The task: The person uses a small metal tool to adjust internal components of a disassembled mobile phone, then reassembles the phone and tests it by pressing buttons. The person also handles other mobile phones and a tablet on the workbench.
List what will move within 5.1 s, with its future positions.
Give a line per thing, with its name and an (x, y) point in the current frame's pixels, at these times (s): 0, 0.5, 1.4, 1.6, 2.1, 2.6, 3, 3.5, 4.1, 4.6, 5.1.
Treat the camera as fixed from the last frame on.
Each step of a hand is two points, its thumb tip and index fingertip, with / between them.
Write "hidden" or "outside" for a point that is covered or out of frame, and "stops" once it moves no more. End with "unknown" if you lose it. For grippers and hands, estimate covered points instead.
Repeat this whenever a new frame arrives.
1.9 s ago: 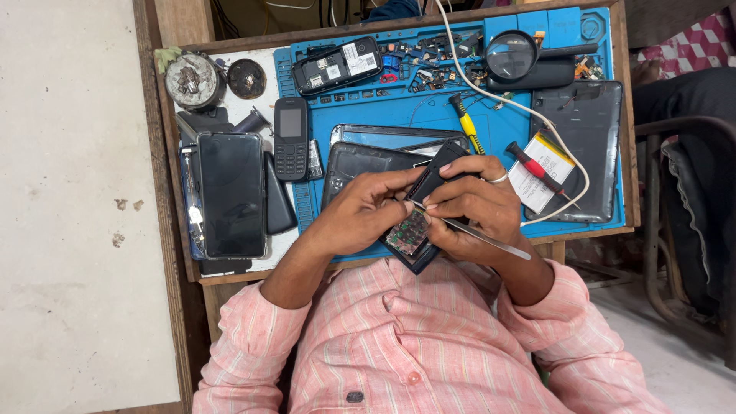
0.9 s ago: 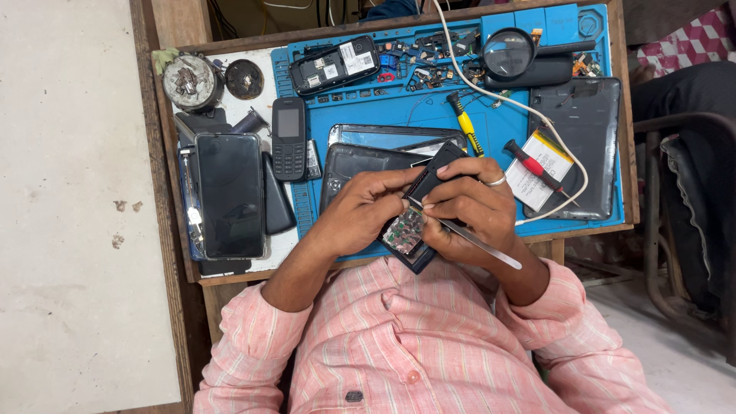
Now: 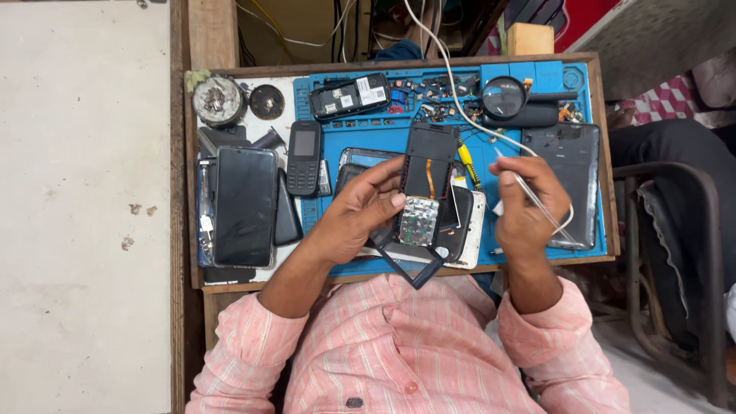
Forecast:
black phone body with circuit board: (425, 185) (402, 175) (397, 178) (397, 174) (386, 170) (331, 166) (331, 165) (364, 179) (422, 196) (436, 215) (439, 214)
metal tweezers: (531, 195) (467, 239) (449, 258) (450, 253) (450, 247) (431, 188) (418, 149) stops
small LCD screen: (449, 210) (449, 210) (449, 210) (449, 210) (449, 210) (449, 210) (449, 210) (454, 206) (526, 159) (477, 200) (473, 203)
left hand: (403, 197)/(415, 159) (389, 194)/(381, 156) (407, 205)/(379, 155) (399, 199)/(375, 150) (400, 213)/(355, 150) (355, 197)/(318, 150) (366, 202)/(319, 148) (390, 221)/(344, 156) (427, 235)/(408, 166) (443, 249)/(433, 182) (442, 246)/(432, 182)
right hand: (504, 169)/(504, 160) (428, 227)/(439, 206) (417, 219)/(412, 216) (415, 220)/(420, 215) (418, 224)/(423, 218) (473, 144)/(472, 144) (438, 166)/(441, 143) (454, 222)/(456, 183) (530, 169)/(556, 154) (465, 201)/(485, 181) (464, 202)/(477, 182)

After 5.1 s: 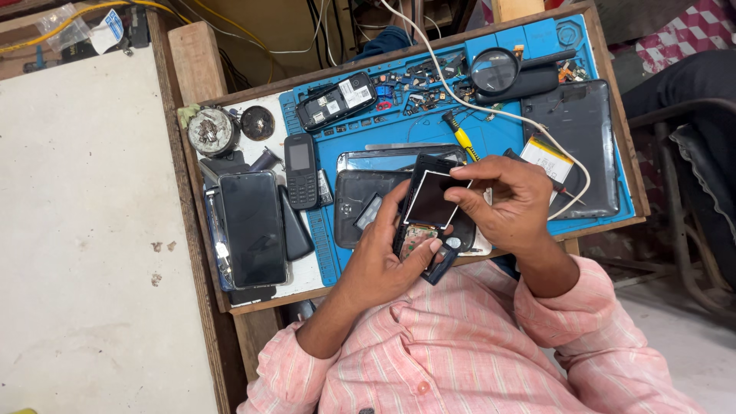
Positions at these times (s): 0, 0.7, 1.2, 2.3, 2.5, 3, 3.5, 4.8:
black phone body with circuit board: (425, 210) (425, 219) (423, 215) (420, 216) (422, 214) (422, 217) (291, 191) (381, 183)
small LCD screen: (436, 199) (434, 200) (431, 199) (430, 202) (432, 202) (435, 206) (276, 174) (361, 171)
dark blue phone front cover with keypad: (409, 244) (409, 244) (409, 244) (409, 244) (409, 244) (409, 244) (397, 239) (477, 189)
left hand: (433, 242)/(414, 179) (412, 218)/(416, 183) (405, 218)/(406, 187) (411, 220)/(406, 188) (414, 219)/(411, 185) (418, 222)/(418, 188) (287, 191)/(279, 162) (376, 184)/(374, 155)
right hand: (449, 195)/(459, 172) (440, 192)/(450, 168) (434, 196)/(446, 163) (439, 188)/(439, 171) (454, 186)/(454, 146) (448, 190)/(444, 168) (405, 277)/(410, 212) (471, 157)/(471, 122)

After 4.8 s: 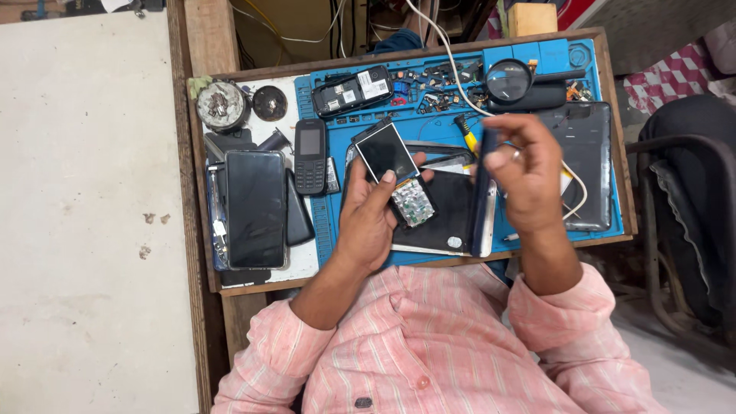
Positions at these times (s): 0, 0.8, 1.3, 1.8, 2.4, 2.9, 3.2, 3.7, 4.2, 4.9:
black phone body with circuit board: (394, 173) (395, 172) (388, 168) (385, 169) (380, 167) (376, 179) (370, 171) (377, 177) (374, 173) (386, 179)
small LCD screen: (385, 154) (388, 157) (382, 147) (371, 150) (365, 151) (366, 164) (358, 151) (370, 159) stops
dark blue phone front cover with keypad: (484, 190) (476, 182) (407, 200) (408, 201) (411, 198) (424, 160) (402, 187) (408, 203) (399, 193) (408, 184)
left hand: (390, 173)/(389, 144) (402, 181)/(392, 147) (390, 173)/(389, 146) (389, 178)/(381, 146) (385, 180)/(377, 143) (401, 204)/(377, 152) (401, 219)/(378, 156) (401, 230)/(387, 162) (387, 214)/(384, 156) (400, 202)/(382, 152)
right hand: (489, 155)/(491, 122) (466, 164)/(502, 118) (403, 180)/(426, 148) (435, 237)/(460, 175) (452, 229)/(456, 183) (459, 201)/(466, 198) (440, 217)/(445, 221) (432, 251)/(435, 218) (462, 201)/(455, 170) (416, 223)/(408, 205)

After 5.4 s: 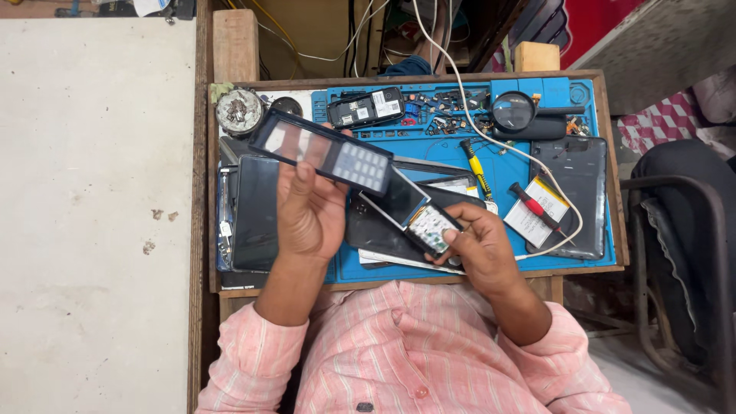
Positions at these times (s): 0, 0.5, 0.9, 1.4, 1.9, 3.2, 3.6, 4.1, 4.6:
black phone body with circuit board: (412, 212) (447, 185) (436, 188) (433, 194) (424, 196) (402, 201) (417, 208) (419, 210) (406, 210)
small LCD screen: (394, 195) (435, 164) (424, 167) (425, 171) (411, 174) (386, 185) (401, 189) (406, 193) (391, 190)
dark blue phone front cover with keypad: (322, 152) (391, 200) (404, 202) (413, 200) (421, 197) (402, 201) (417, 208) (419, 210) (406, 210)
left hand: (304, 167)/(302, 124) (380, 184)/(395, 171) (396, 188)/(409, 175) (413, 202)/(404, 174) (424, 210)/(404, 176) (377, 173)/(401, 154) (407, 187)/(408, 147) (426, 201)/(418, 163) (403, 192)/(403, 158)
right hand: (441, 228)/(430, 215) (479, 214)/(470, 200) (461, 223)/(461, 205) (449, 241)/(447, 203) (451, 236)/(442, 204) (413, 254)/(440, 194) (428, 236)/(440, 193) (435, 223)/(442, 198) (437, 223)/(434, 208)

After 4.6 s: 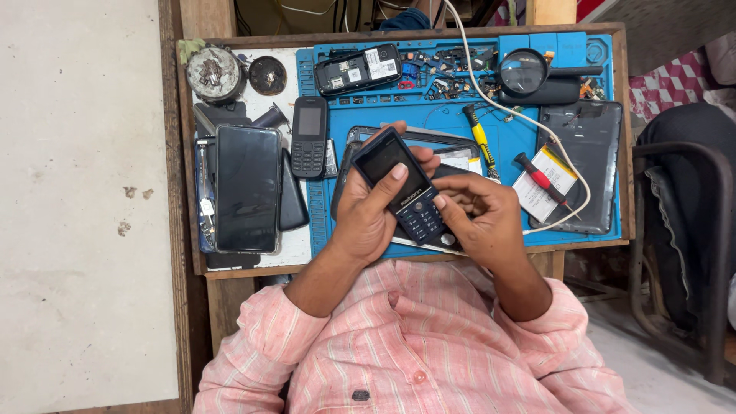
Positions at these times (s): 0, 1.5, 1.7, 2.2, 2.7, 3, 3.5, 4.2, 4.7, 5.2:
black phone body with circuit board: (404, 187) (376, 182) (379, 186) (380, 187) (396, 196) (397, 199) (378, 191) (384, 188) stops
metal tweezers: (435, 133) (435, 133) (435, 133) (435, 133) (435, 133) (435, 133) (435, 133) (403, 135) (386, 123) (395, 126)
small LCD screen: (388, 164) (356, 161) (357, 164) (356, 165) (379, 172) (383, 175) (366, 169) (375, 164) stops
dark blue phone front cover with keypad: (404, 187) (376, 182) (379, 186) (380, 187) (396, 196) (397, 199) (378, 191) (384, 188) stops
left hand: (401, 168)/(401, 128) (378, 158)/(374, 123) (383, 160)/(377, 128) (384, 167)/(377, 128) (410, 176)/(408, 139) (420, 179)/(414, 148) (346, 152)/(381, 127) (331, 136)/(391, 126) (333, 134)/(397, 127) (335, 138)/(399, 128)
right hand: (437, 200)/(434, 184) (389, 246)/(408, 199) (397, 248)/(420, 199) (441, 206)/(427, 201) (430, 205)/(426, 194) (426, 202)/(420, 191) (480, 145)/(478, 131) (421, 135)/(409, 123) (383, 127)/(383, 109) (390, 119)/(383, 105)

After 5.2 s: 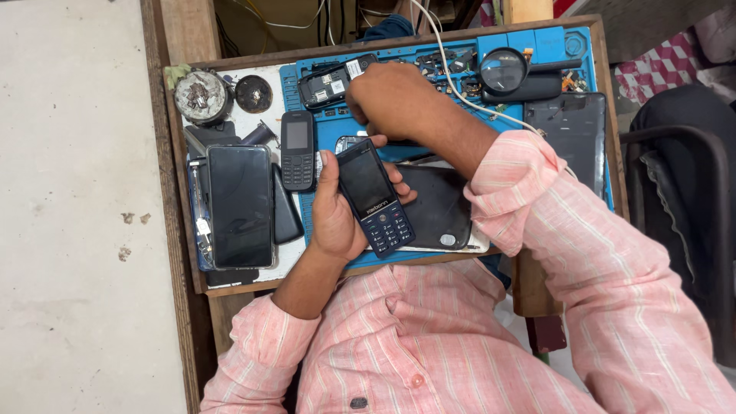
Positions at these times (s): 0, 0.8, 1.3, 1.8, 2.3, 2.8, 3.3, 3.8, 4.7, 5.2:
metal tweezers: (378, 136) (393, 138) (396, 140) (407, 126) (419, 109) (435, 87) (455, 117) (450, 204) (426, 245) (434, 246)
left hand: (321, 153)/(382, 138) (316, 151)/(379, 142) (320, 155)/(382, 146) (282, 162)/(374, 140) (285, 158)/(373, 138) (286, 156)/(370, 139) (313, 157)/(373, 143) (348, 154)/(377, 138) (366, 160)/(377, 138) (372, 166)/(379, 141)
right hand: (375, 130)/(367, 117) (433, 138)/(419, 130) (430, 137)/(425, 124) (391, 137)/(343, 129) (388, 138)/(355, 133) (401, 104)/(396, 87) (441, 118)/(440, 114) (433, 208)/(434, 196) (415, 240)/(419, 235) (418, 237)/(423, 236)

